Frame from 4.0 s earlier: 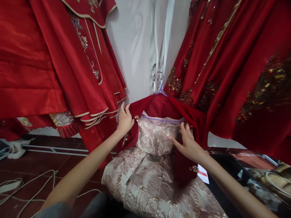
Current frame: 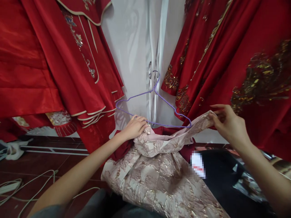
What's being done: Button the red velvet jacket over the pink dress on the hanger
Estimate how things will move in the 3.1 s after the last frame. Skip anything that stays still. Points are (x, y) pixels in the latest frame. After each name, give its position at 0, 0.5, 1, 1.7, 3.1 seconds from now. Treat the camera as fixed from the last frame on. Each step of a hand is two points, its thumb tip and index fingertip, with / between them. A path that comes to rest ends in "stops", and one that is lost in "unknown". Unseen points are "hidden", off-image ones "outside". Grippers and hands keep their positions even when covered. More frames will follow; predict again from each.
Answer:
left hand: (147, 125)/(147, 128) (160, 126)/(160, 129) (160, 123)/(161, 127) (121, 118)/(120, 119) (131, 131)/(129, 128)
right hand: (211, 115)/(212, 107) (198, 104)/(196, 99) (180, 104)/(178, 101) (181, 104)/(182, 101) (179, 104)/(185, 110)

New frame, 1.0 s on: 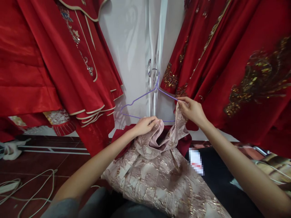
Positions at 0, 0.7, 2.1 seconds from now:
red velvet jacket: (121, 135) (121, 135) (120, 143)
pink brocade dress: (159, 168) (156, 163) (157, 162)
left hand: (160, 121)/(160, 125) (120, 116)/(119, 118) (130, 129)/(129, 126)
right hand: (179, 102)/(177, 99) (180, 102)/(181, 99) (178, 102)/(184, 108)

